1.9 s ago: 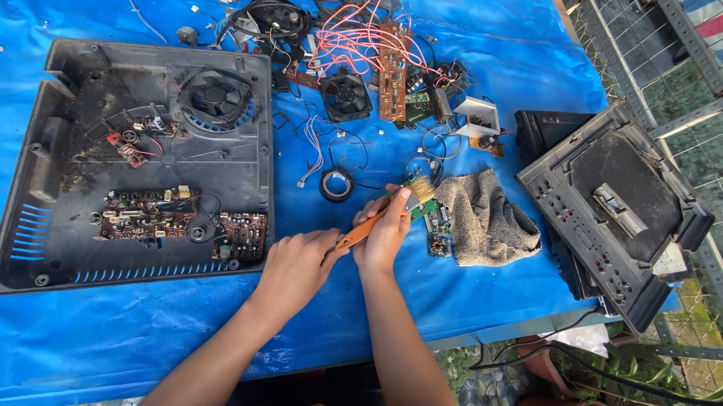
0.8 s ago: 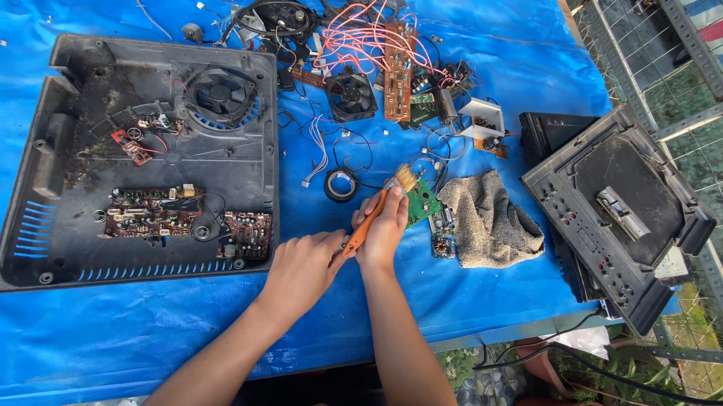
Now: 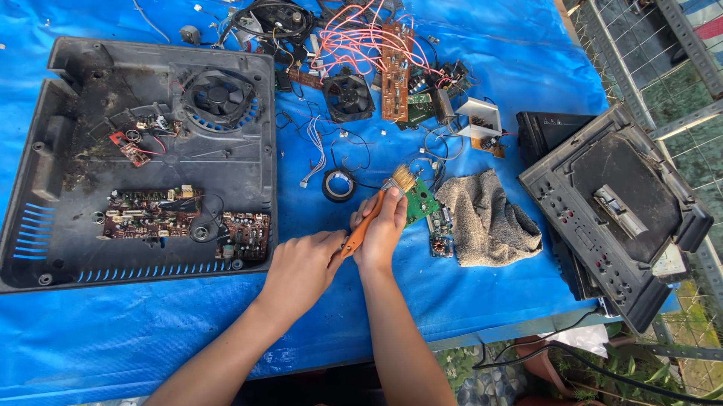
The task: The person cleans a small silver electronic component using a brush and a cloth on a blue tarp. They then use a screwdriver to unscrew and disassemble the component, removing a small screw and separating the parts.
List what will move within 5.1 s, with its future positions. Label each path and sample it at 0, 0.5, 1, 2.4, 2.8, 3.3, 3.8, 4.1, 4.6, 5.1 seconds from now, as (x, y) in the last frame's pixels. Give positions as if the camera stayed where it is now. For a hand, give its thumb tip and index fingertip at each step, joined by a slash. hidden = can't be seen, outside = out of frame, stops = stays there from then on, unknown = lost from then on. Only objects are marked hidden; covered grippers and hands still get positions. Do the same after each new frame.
orange-handled paintbrush: (375, 213) (375, 213) (374, 212) (360, 254) stops
small silver electronic component: hidden hidden hidden (384, 272) (420, 182) (425, 107) (455, 159) (451, 171) (460, 173) (453, 168)
left hand: (340, 251)/(347, 239) (340, 252)/(347, 239) (340, 252)/(348, 240) (380, 253)/(369, 240) (397, 218)/(405, 178) (391, 141)/(402, 123) (445, 172)/(442, 132) (434, 183)/(435, 168) (444, 188)/(437, 177) (444, 180)/(428, 175)
right hand: (396, 189)/(385, 192) (394, 189)/(384, 195) (395, 188)/(384, 194) (380, 280)/(380, 255) (434, 176)/(436, 153) (450, 124)/(418, 90) (486, 127)/(472, 149) (485, 138)/(472, 159) (498, 140)/(479, 161) (486, 133)/(471, 157)

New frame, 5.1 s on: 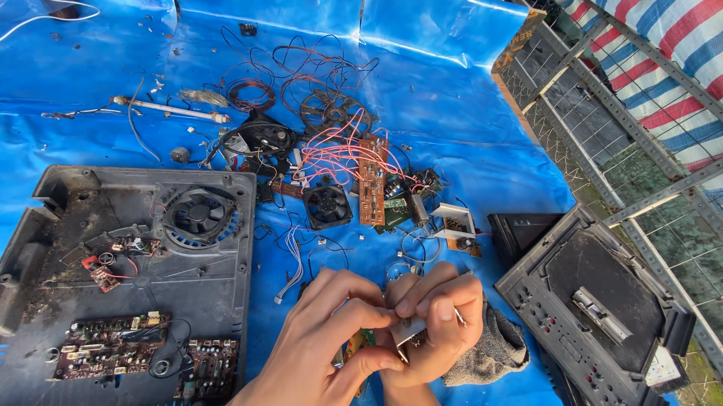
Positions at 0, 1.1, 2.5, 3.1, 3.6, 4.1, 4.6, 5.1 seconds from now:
small silver electronic component: (411, 333) (386, 291) (361, 269) (353, 254) (339, 257) (315, 305) (312, 379) outside
left hand: (402, 350)/(388, 336) (385, 314)/(369, 295) (335, 287)/(342, 279) (335, 283)/(330, 248) (322, 283)/(313, 256) (299, 342)/(274, 311) outside/(286, 389) outside/(350, 404)
right hand: (439, 301)/(430, 316) (402, 246)/(390, 271) (383, 257)/(357, 235) (371, 260)/(381, 256) (371, 282)/(388, 253) outside/(371, 398) (341, 382)/(347, 377) (402, 400)/(396, 370)

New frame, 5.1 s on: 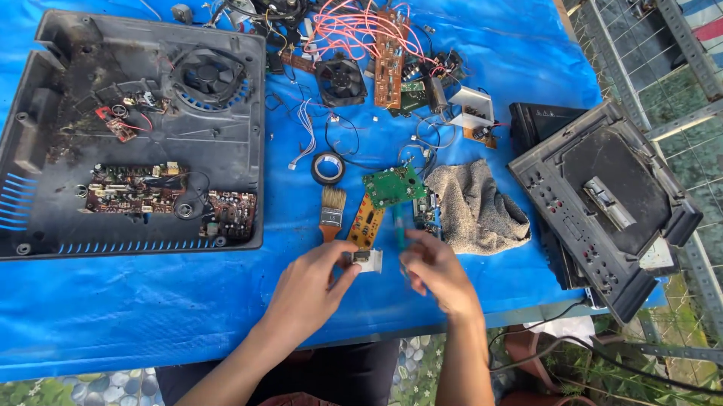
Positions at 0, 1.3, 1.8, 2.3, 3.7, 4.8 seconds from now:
small silver electronic component: (365, 261) (383, 267) stops
green-handled screwdriver: (400, 233) (414, 256) (424, 256) (415, 260) stops
left hand: (358, 269)/(355, 251) (379, 271)/(380, 259) stops
right hand: (403, 255)/(399, 235) (472, 243)/(457, 239) (474, 255)/(452, 248) (450, 247)/(425, 262) (423, 235)/(416, 262) (431, 229)/(410, 256)

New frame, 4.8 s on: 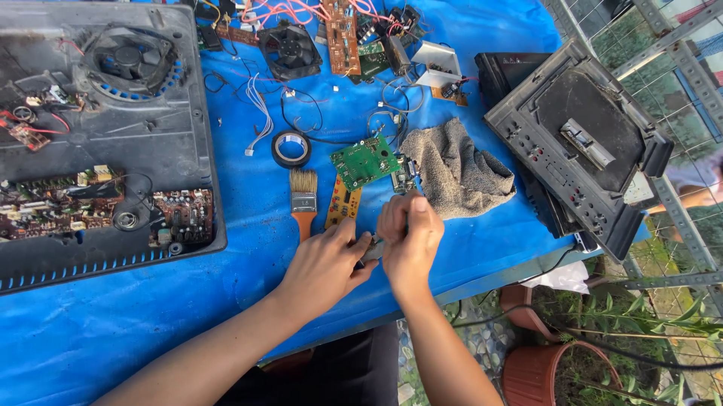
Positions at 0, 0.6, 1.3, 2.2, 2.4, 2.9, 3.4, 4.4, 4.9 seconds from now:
left hand: (367, 257)/(368, 239) (370, 257)/(369, 237) (370, 256)/(370, 237) (376, 258)/(371, 229) (373, 259)/(367, 240) (374, 257)/(363, 252) stops
right hand: (415, 196)/(396, 231) (415, 200)/(405, 231) (416, 204)/(412, 235) (412, 211)/(402, 243) (404, 202)/(401, 242) (401, 194)/(409, 237) (381, 200)/(399, 238) (397, 241)/(403, 225) (411, 236)/(422, 253)

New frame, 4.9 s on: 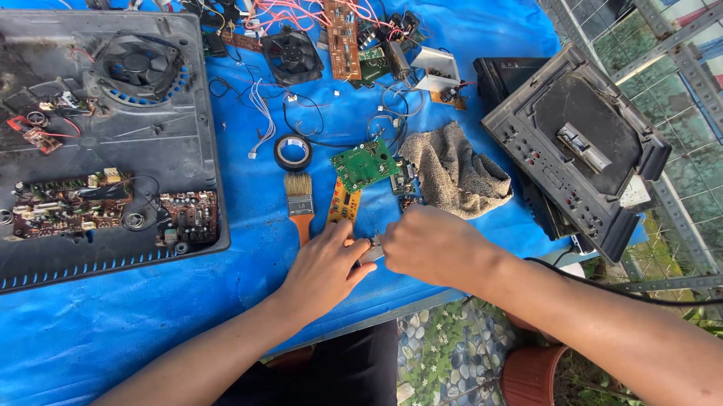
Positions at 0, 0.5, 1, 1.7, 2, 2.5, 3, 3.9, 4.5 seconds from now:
right hand: (411, 238)/(422, 255) (388, 223)/(407, 243) (394, 232)/(418, 262) (383, 238)/(394, 235) (388, 244)/(400, 241) (468, 202)/(422, 229) (446, 202)/(407, 236) (388, 204)/(385, 243) (382, 215)/(389, 247)

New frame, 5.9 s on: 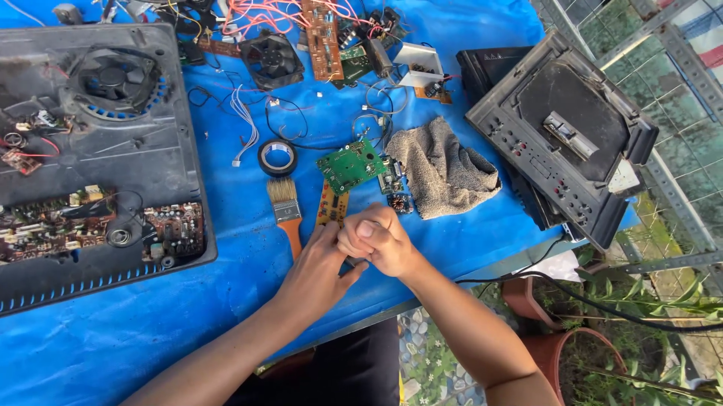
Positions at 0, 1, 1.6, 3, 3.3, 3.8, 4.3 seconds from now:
left hand: (366, 259)/(351, 257) (364, 257)/(351, 250) (360, 258)/(347, 250) (355, 262)/(353, 246) (356, 263)/(354, 247) (361, 257)/(351, 253) (359, 254)/(351, 242)
right hand: (355, 220)/(370, 251) (370, 197)/(359, 233) (379, 196)/(369, 245) (371, 224)/(390, 255) (389, 211)/(385, 252) (377, 221)/(388, 249) (403, 205)/(385, 249)

